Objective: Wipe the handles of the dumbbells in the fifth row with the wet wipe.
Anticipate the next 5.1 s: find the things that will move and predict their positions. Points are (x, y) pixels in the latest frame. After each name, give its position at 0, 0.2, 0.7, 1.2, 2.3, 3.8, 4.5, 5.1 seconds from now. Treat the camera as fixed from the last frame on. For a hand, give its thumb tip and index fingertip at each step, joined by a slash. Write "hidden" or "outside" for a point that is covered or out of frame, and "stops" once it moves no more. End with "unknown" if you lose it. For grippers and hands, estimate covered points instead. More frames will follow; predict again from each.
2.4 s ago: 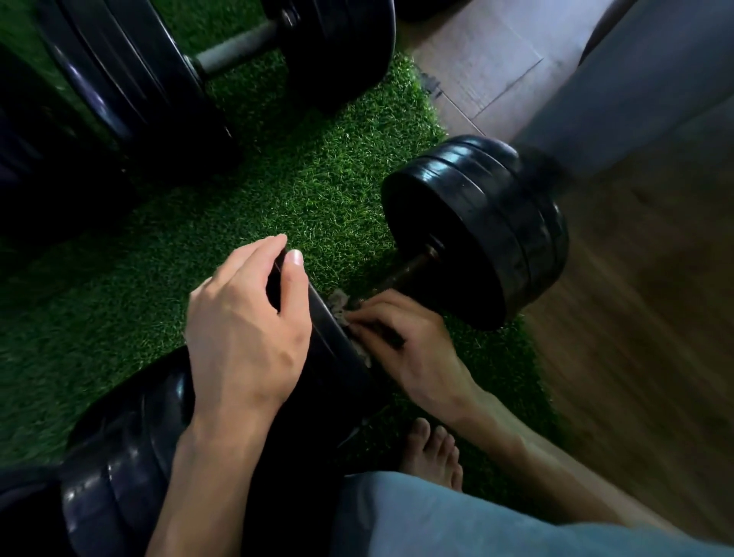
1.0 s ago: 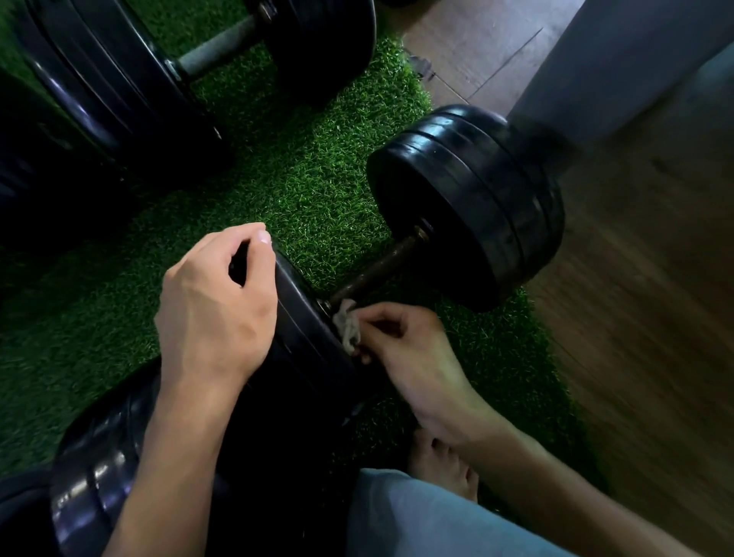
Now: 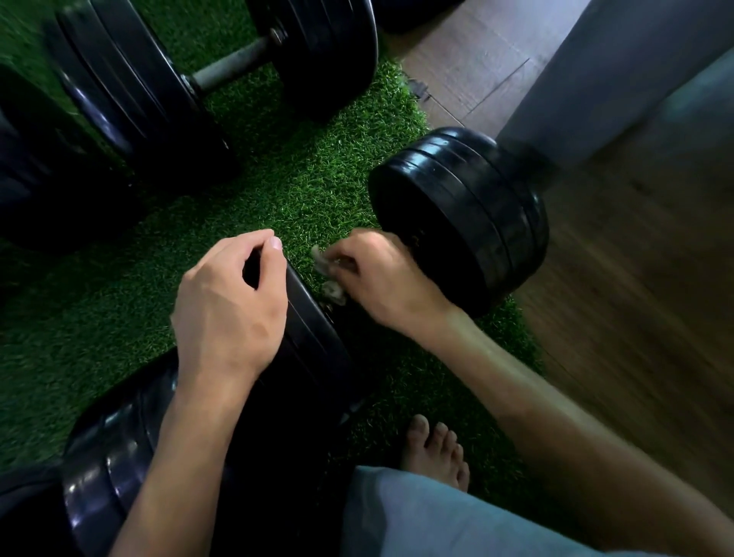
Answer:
crumpled wet wipe: (328, 276) (329, 302) (323, 287) (353, 331) (345, 317) (434, 277) (430, 270) (397, 228)
left hand: (268, 233)/(279, 227) (267, 234)/(278, 228) (267, 233)/(276, 228) (270, 233)/(278, 227) (284, 237)/(284, 227) (436, 285)/(439, 282) (435, 269)/(435, 267) (405, 236)/(395, 222)
right hand: (328, 267)/(326, 267) (317, 290)/(331, 297) (338, 309)/(316, 281) (364, 342)/(354, 323) (364, 317)/(346, 301) (485, 177)/(472, 170) (480, 191)/(467, 184) (490, 189)/(475, 184)

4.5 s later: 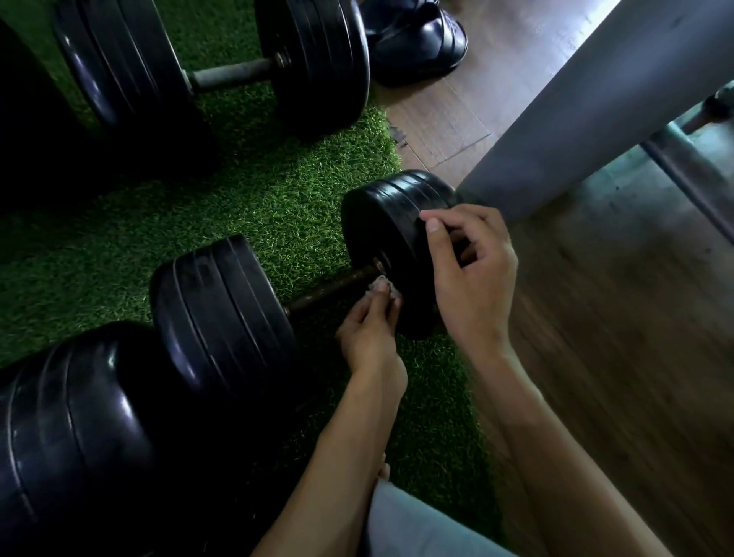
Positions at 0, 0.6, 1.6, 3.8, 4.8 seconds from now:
crumpled wet wipe: (384, 288) (361, 244) (385, 292) (363, 257) (335, 281)
left hand: (388, 288)/(389, 286) (367, 253)/(359, 239) (387, 290)/(388, 283) (245, 238)/(261, 248) (250, 240)/(264, 246)
right hand: (435, 222)/(425, 214) (443, 222)/(432, 216) (429, 235)/(421, 221) (373, 261)/(365, 249) (342, 285)/(334, 274)

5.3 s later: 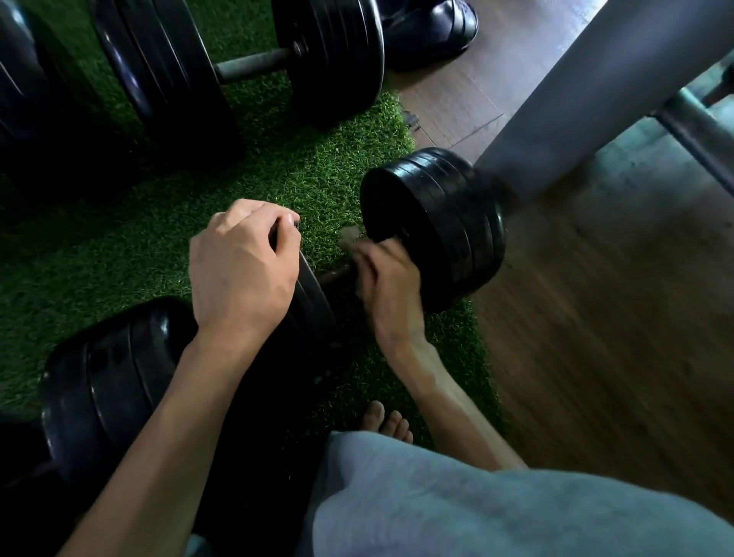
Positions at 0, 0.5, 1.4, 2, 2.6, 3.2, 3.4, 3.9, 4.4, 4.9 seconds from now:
crumpled wet wipe: (352, 243) (364, 231) (320, 214) (280, 193) (296, 165) (337, 203) (311, 244) (342, 291) (358, 326) (357, 332)
large black dumbbell with rusty handle: (346, 269) (349, 268) (326, 229) (310, 198) (303, 188) (322, 223) (334, 243) (362, 295) (383, 331) (385, 336)
left hand: (283, 215)/(296, 221) (300, 234)/(281, 208) (282, 192)/(253, 167) (247, 135)/(236, 143) (226, 103)/(229, 127) (269, 196)/(254, 172) (265, 204)/(268, 216) (290, 245)/(286, 257) (324, 308)/(314, 294) (328, 326)/(322, 307)
right hand: (361, 256)/(358, 249) (370, 246)/(367, 238) (335, 237)/(318, 200) (306, 221)/(282, 182) (317, 184)/(303, 176) (355, 210)/(345, 203) (320, 254)/(311, 244) (352, 299)/(342, 295) (374, 331)/(363, 331) (368, 332)/(367, 340)

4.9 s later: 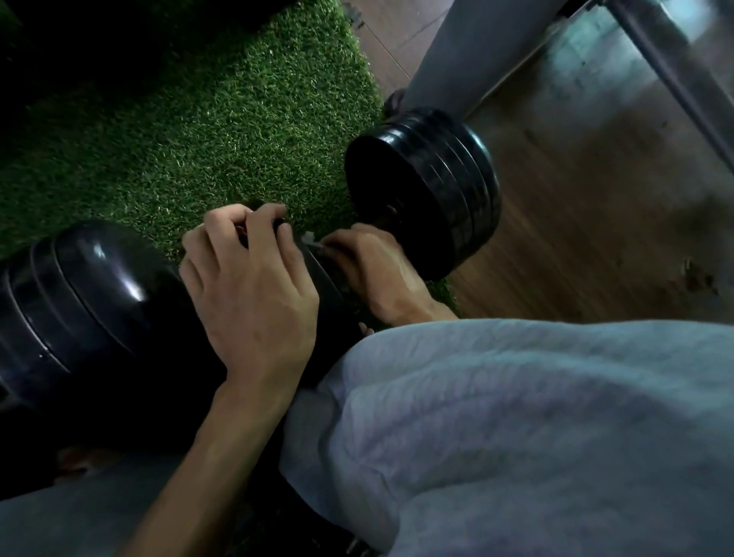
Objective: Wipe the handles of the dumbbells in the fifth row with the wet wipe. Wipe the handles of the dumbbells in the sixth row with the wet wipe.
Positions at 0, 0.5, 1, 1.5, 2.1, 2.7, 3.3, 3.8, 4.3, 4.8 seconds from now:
crumpled wet wipe: (314, 245) (325, 241) (301, 216) (305, 204) (284, 139) (250, 95) hidden hidden hidden hidden
large black dumbbell with rusty handle: (342, 246) (349, 247) (327, 220) (321, 206) (280, 163) (270, 121) stops
left hand: (277, 228)/(269, 213) (289, 244)/(283, 223) (227, 158)/(233, 155) (240, 160)/(241, 154) (176, 87)/(176, 89) (119, 2)/(141, 65) unknown
right hand: (324, 242)/(325, 253) (341, 253)/(332, 250) (309, 235)/(292, 227) (318, 215)/(309, 198) (299, 150)/(284, 131) (256, 87)/(247, 84) unknown

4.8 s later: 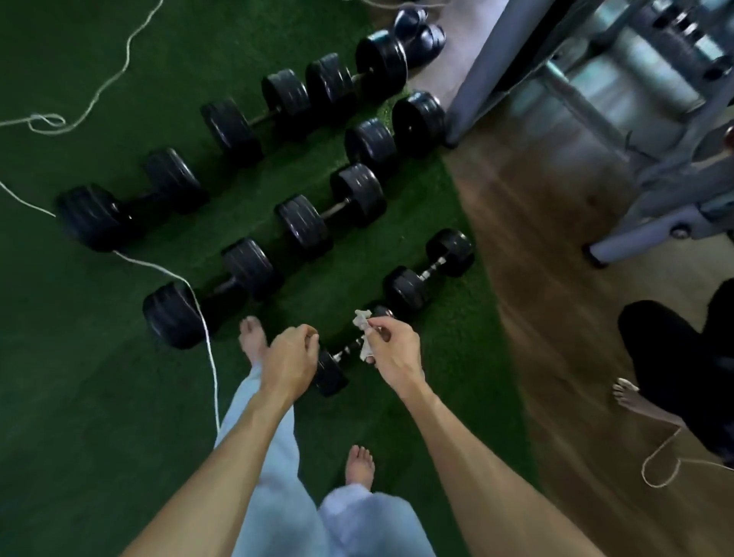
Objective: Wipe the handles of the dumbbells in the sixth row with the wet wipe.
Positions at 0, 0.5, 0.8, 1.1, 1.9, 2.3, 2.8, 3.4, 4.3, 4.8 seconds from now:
crumpled wet wipe: (365, 333) (349, 361) (332, 349) (340, 357) (344, 365) (345, 368) (338, 356) (335, 353) (341, 348) (332, 346)
left hand: (312, 333)/(313, 336) (327, 359)/(322, 346) (326, 358)/(323, 345) (324, 355)/(325, 344) (326, 356)/(326, 344) (325, 356)/(326, 344) (325, 356)/(325, 344) (326, 356)/(326, 344) (324, 337)/(325, 338) (324, 337)/(326, 334)
right hand: (369, 328)/(365, 323) (351, 359)/(347, 354) (338, 357)/(333, 353) (346, 367)/(342, 360) (338, 359)/(335, 358) (345, 365)/(340, 365) (343, 365)/(338, 364) (340, 350)/(338, 355) (340, 343)/(343, 349) (339, 357)/(334, 353)

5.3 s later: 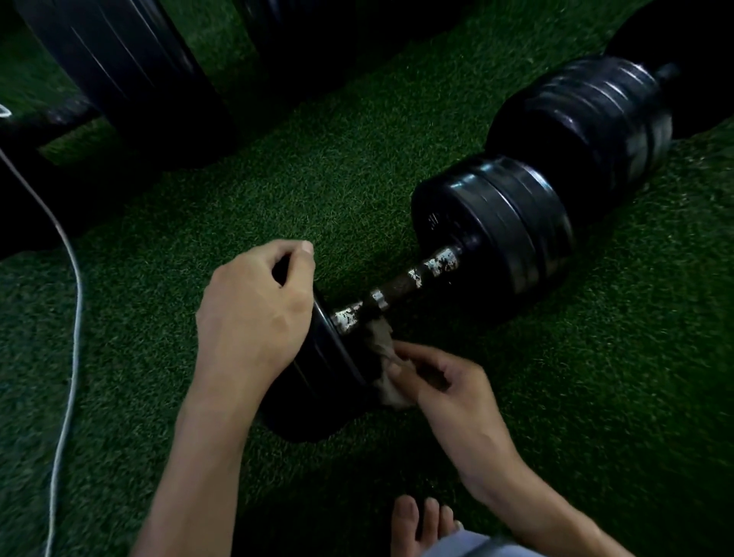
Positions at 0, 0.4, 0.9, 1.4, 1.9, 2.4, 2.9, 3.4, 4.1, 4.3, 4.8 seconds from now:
crumpled wet wipe: (387, 362) (364, 358) (324, 289) (400, 334) (458, 255) (456, 254) (444, 301) (458, 282) (459, 251) (447, 238) (429, 249)
left hand: (308, 235)/(317, 243) (308, 232)/(314, 243) (304, 233)/(308, 242) (327, 238)/(328, 225) (443, 261)/(458, 231) (460, 254)/(444, 226) (448, 304)/(434, 297) (469, 291)/(441, 292) (453, 269)/(446, 246) (439, 262)/(433, 227) (326, 257)/(321, 245)
right hand: (393, 367)/(386, 343) (360, 349)/(349, 353) (325, 289)/(332, 298) (408, 336)/(394, 315) (487, 252)/(474, 227) (550, 184)/(530, 170) (529, 190)/(510, 177) (516, 195)/(501, 183) (475, 270)/(454, 237) (453, 240)/(443, 225) (431, 252)/(437, 256)

